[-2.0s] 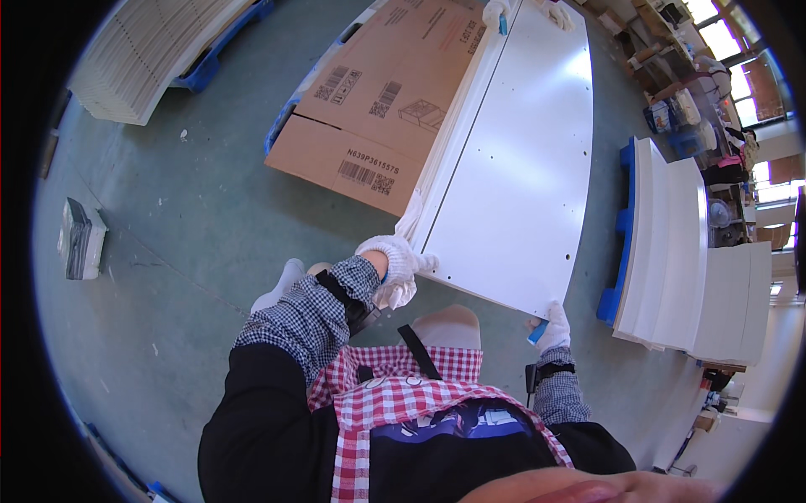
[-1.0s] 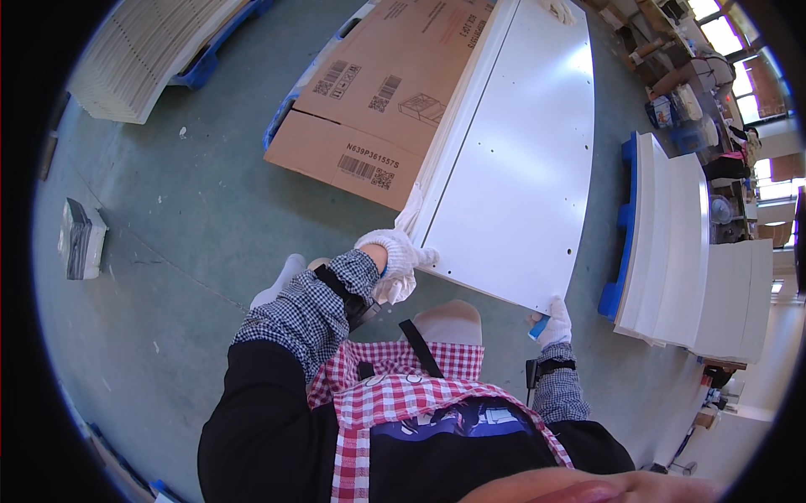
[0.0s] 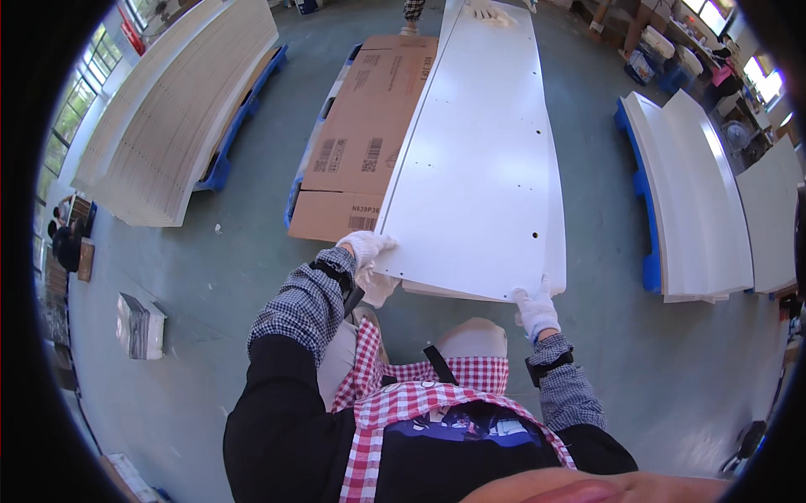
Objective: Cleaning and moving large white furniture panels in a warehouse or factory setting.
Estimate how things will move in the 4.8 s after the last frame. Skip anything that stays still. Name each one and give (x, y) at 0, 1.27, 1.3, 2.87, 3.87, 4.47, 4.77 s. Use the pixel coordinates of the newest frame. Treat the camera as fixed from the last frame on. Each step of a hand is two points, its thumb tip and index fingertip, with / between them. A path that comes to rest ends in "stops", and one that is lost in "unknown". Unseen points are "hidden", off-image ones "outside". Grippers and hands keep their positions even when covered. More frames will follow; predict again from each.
long white panel with drilled holes: (476, 116) (465, 111) (460, 105) (272, 49) (329, 56) (332, 63) (339, 54)
white cleaning cloth: (377, 287) (377, 287) (375, 287) (162, 250) (209, 223) (222, 218) (225, 211)
small blue scraper tool: hidden (538, 300) (540, 296) hidden (367, 263) (348, 265) (365, 236)
left hand: (397, 245)/(384, 251) (390, 224)/(385, 240) (387, 221)/(383, 238) (168, 168)/(177, 198) (229, 163)/(233, 183) (232, 176)/(234, 193) (228, 165)/(233, 184)
right hand: (520, 294)/(546, 277) (538, 264)/(531, 269) (540, 261)/(533, 266) (265, 183)/(263, 222) (352, 211)/(356, 242) (337, 211)/(341, 248) (350, 185)/(356, 221)

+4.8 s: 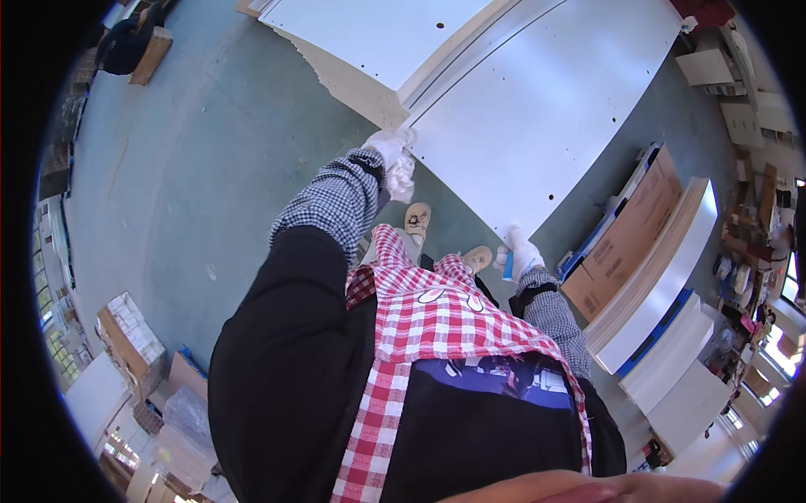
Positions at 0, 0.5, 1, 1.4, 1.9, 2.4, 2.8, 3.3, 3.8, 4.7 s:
long white panel with drilled holes: (563, 75) (556, 64) (561, 70) (570, 74) (584, 56) stops
white cleaning cloth: (401, 180) (412, 166) (423, 166) (423, 170) (416, 193) (352, 247) (420, 262) hidden hidden (469, 320)
small blue scraper tool: (509, 265) (522, 251) (529, 248) hidden hidden hidden hidden hidden hidden hidden
left hand: (414, 131)/(409, 145) (416, 120)/(407, 134) (430, 117)/(422, 140) (434, 130)/(433, 155) (432, 154)/(427, 175) (363, 224)/(357, 221) (416, 267)/(423, 248) (475, 280)/(467, 267) (513, 327)/(515, 319) (501, 325)/(491, 314)
right hand: (515, 224)/(503, 241) (521, 205)/(514, 227) (528, 203)/(523, 226) (533, 208)/(527, 229) (536, 248)/(532, 254) (516, 320)/(510, 323) (500, 361)/(495, 359) (448, 409)/(450, 404) (423, 431)/(423, 427) (492, 441)/(498, 432)

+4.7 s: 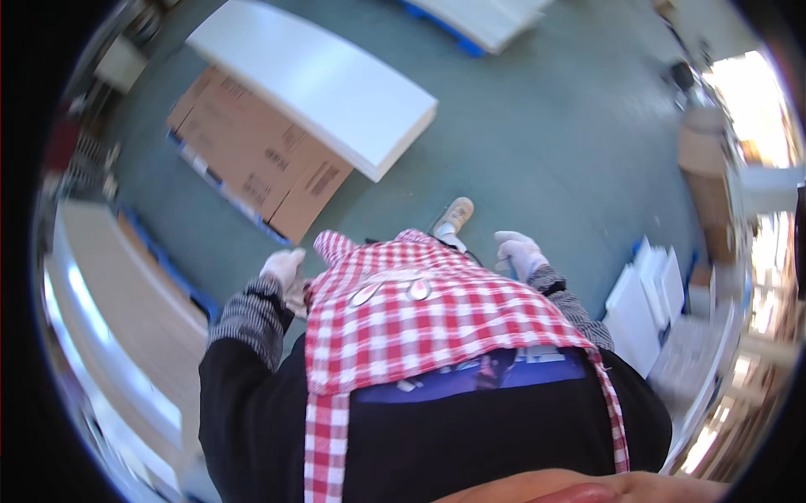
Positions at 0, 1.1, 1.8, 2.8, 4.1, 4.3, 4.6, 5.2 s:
white cleaning cloth: (296, 297) (386, 90) (500, 72) (454, 108) (457, 128) stops
small blue scraper tool: hidden (470, 188) hidden (514, 108) (506, 79) (511, 95) (515, 94) (507, 99)
left hand: (300, 256)/(296, 265) (340, 77)/(316, 84) (487, 76)/(500, 48) (431, 118)/(440, 91) (435, 144)/(436, 112) stops
right hand: (504, 247)/(495, 235) (454, 162)/(430, 160) (454, 204)/(422, 209) (528, 97)/(528, 85) (517, 74)/(501, 74) (522, 86)/(509, 86) (513, 91)/(513, 85) (499, 98)/(499, 92)

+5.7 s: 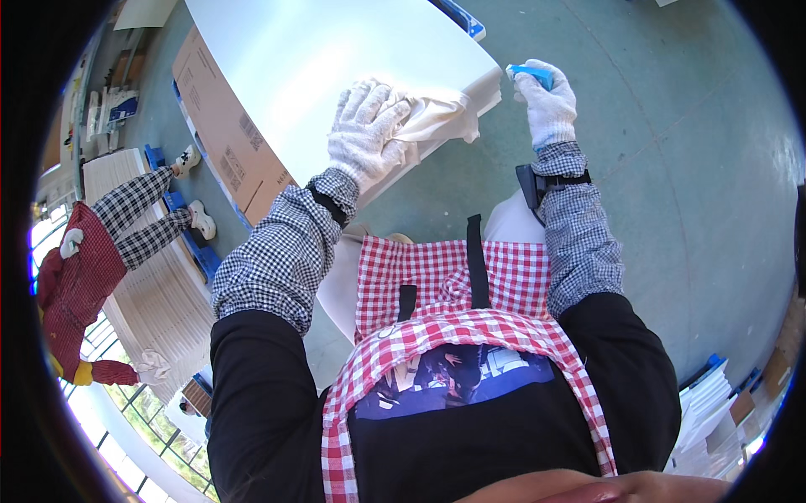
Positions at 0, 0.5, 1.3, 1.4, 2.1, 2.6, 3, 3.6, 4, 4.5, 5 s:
white cleaning cloth: (433, 116) (435, 117) (435, 118) (437, 117) (437, 121) (438, 121) (439, 121) (441, 120) (442, 120) (444, 120) (359, 147)
small blue scraper tool: (531, 75) (529, 75) (528, 73) (537, 72) (513, 71) (531, 65) (549, 67) (537, 74) (539, 86) (528, 79) (459, 72)
right hand: (515, 74)/(524, 67) (517, 73)/(524, 63) (517, 72)/(526, 63) (519, 71)/(528, 61) (504, 73)/(508, 55) (519, 69)/(523, 51) (535, 65)/(543, 56) (532, 71)/(534, 62) (523, 86)/(526, 68) (521, 77)/(505, 56) (451, 66)/(447, 52)

